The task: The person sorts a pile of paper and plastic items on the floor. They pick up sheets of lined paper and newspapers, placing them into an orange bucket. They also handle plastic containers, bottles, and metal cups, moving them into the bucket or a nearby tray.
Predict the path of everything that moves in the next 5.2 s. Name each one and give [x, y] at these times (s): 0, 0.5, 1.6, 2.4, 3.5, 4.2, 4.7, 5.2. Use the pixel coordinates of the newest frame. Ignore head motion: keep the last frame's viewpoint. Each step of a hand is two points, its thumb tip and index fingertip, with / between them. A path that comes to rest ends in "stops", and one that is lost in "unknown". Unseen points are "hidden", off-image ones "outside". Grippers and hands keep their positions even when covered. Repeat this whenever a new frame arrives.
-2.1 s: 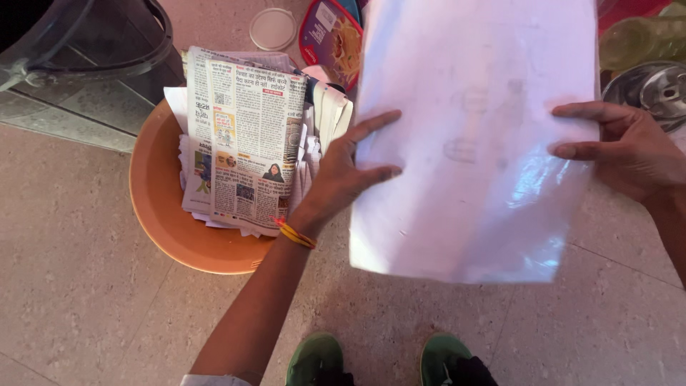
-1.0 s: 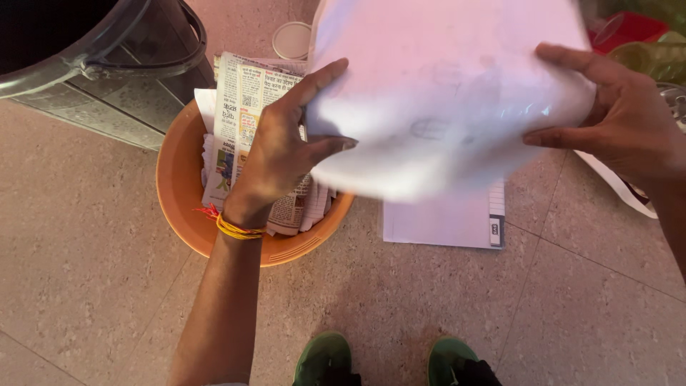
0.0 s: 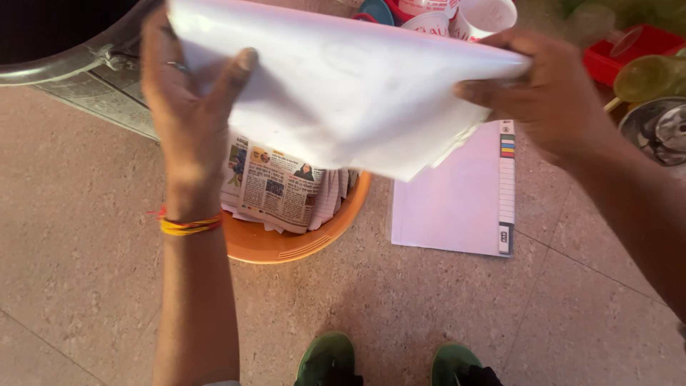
white papers in clear plastic sleeve: [348, 86] [274, 139] [295, 150] [285, 144] [294, 145] [293, 141] [287, 142] [285, 139]
left hand: [249, 51]/[204, 2] [207, 102]/[164, 73] [256, 130]/[220, 86] [254, 121]/[229, 111] [298, 158]/[272, 132] [298, 162]/[301, 127] [305, 173]/[295, 127] [306, 159]/[300, 111]
right hand: [462, 87]/[468, 61] [349, 126]/[353, 104] [306, 71]/[311, 25] [313, 166]/[300, 129] [327, 168]/[303, 145] [328, 171]/[306, 144] [326, 174]/[308, 151] [384, 158]/[376, 138]

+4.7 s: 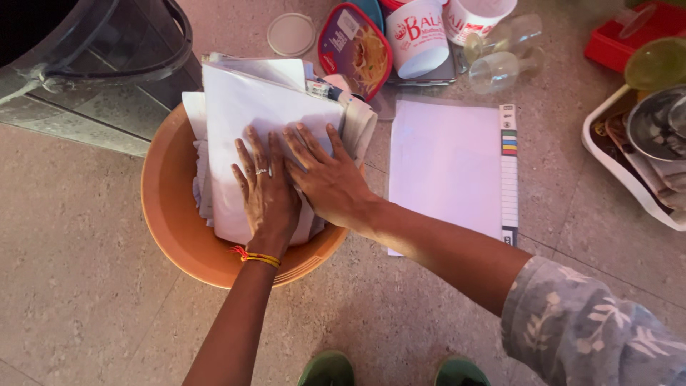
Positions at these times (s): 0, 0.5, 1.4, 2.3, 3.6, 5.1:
plastic file folder with colored strip: [452, 172] [452, 172] [452, 172] [452, 172] [442, 186] [432, 183]
left hand: [286, 182]/[271, 132] [285, 170]/[273, 116] [393, 181]/[395, 143] [403, 193]/[385, 182] [391, 218]/[385, 197] [388, 192]/[383, 192]
right hand: [309, 184]/[287, 158] [372, 168]/[362, 146] [519, 187]/[519, 175] [477, 199]/[484, 179] [488, 202]/[497, 182] [491, 197]/[489, 200]

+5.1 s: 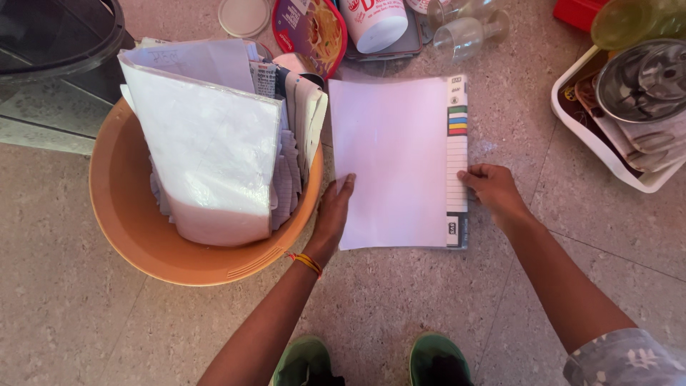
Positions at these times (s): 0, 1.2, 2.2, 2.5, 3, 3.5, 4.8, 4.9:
plastic file folder with colored strip: [400, 163] [407, 171] [426, 141] [480, 112] [506, 97] [427, 60] [192, 115] [193, 115]
left hand: [351, 176]/[351, 176] [367, 209]/[361, 181] [365, 186]/[357, 171] [380, 178]/[377, 169] [375, 166]/[377, 160] [297, 113]/[285, 84] [138, 165]/[79, 136] [149, 171]/[76, 147]
right hand: [461, 173]/[460, 176] [470, 172]/[470, 163] [479, 176]/[476, 153] [508, 160]/[513, 124] [517, 147]/[531, 97] [519, 87]/[501, 65] [252, 163]/[255, 163] [253, 168]/[257, 161]

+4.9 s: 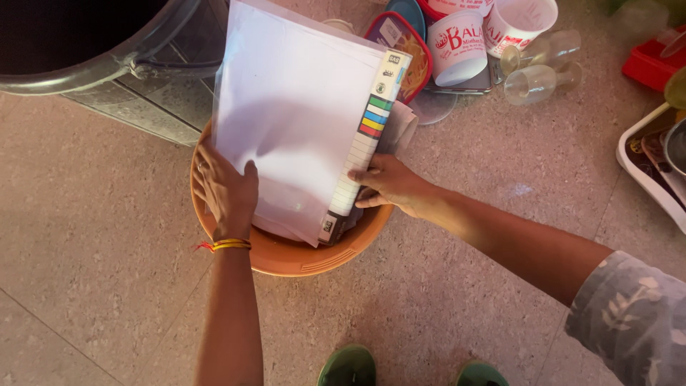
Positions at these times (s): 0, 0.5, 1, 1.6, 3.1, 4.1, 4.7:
plastic file folder with colored strip: [303, 120] [313, 127] [334, 133] [336, 124] [277, 135] [256, 151] [256, 151]
orange bucket: [292, 184] [292, 184] [292, 184] [292, 184] [334, 190] stops
small steel cup: hidden hidden hidden hidden [416, 86] [409, 92] [385, 97]
left hand: [251, 163]/[203, 133] [275, 165]/[227, 131] [319, 174]/[269, 144] [372, 220]/[358, 145] [380, 198]/[343, 139] [417, 95]/[405, 81] [378, 91]/[374, 77]
right hand: [348, 173]/[345, 169] [355, 193]/[388, 128] [391, 174]/[433, 110] [388, 219]/[371, 159] [451, 185]/[458, 151] [473, 150]/[461, 142] [426, 145]/[415, 136]

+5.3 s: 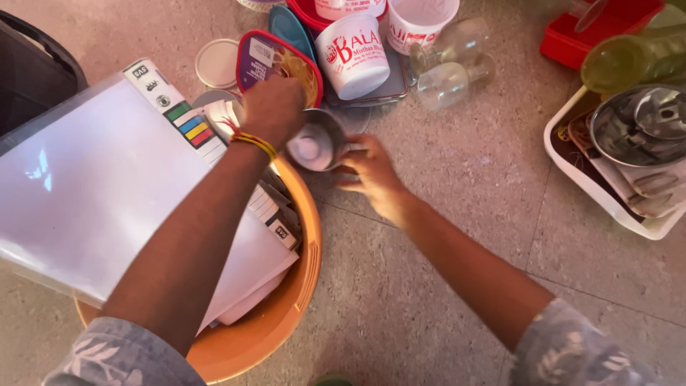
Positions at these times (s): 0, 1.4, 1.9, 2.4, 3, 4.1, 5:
small steel cup: [315, 140] [425, 195] [431, 191] stops
steel mixer jar: [641, 125] [641, 125] [633, 124] [636, 122] [667, 133] [656, 160] [507, 273]
left hand: [292, 108]/[292, 104] [402, 172]/[408, 154] [558, 149]/[550, 117] [600, 76]/[601, 88] [602, 88]/[613, 109] [608, 77]/[599, 131] [478, 188]/[477, 211]
right hand: [341, 158]/[346, 142] [490, 167]/[489, 158] [652, 155]/outside [656, 146]/outside outside outside/[670, 149] [537, 265]/[508, 232]

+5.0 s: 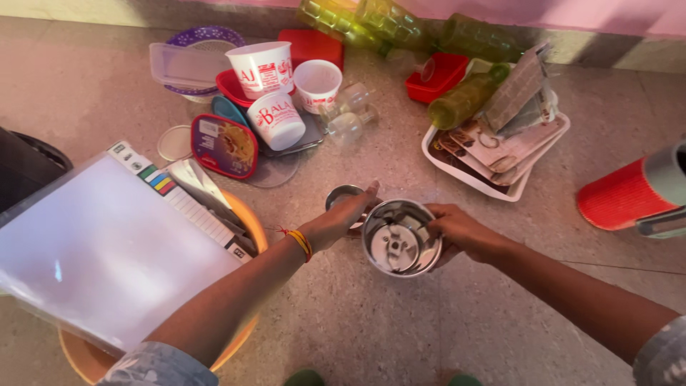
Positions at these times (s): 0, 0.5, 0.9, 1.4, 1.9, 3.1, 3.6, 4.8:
small steel cup: [343, 202] [343, 202] [343, 202] [360, 206] [365, 212] [363, 204] stops
steel mixer jar: [402, 238] [333, 249] [327, 243] [332, 243] [333, 225] stops
white plastic tray: [493, 137] [493, 137] [493, 137] [493, 137] [493, 137] [511, 125] stops
left hand: [371, 185]/[386, 208] [338, 176]/[353, 205] [341, 185]/[347, 210] [333, 221]/[340, 211] [343, 194]/[346, 194] [427, 168]/[429, 165] [426, 167]/[431, 163] [416, 168]/[420, 163]
right hand: [430, 234]/[410, 218] [362, 244]/[343, 235] [352, 238]/[344, 228] [383, 233]/[374, 215] [393, 234]/[379, 223] [483, 200]/[484, 182] [491, 210]/[490, 201] [476, 160]/[497, 123]

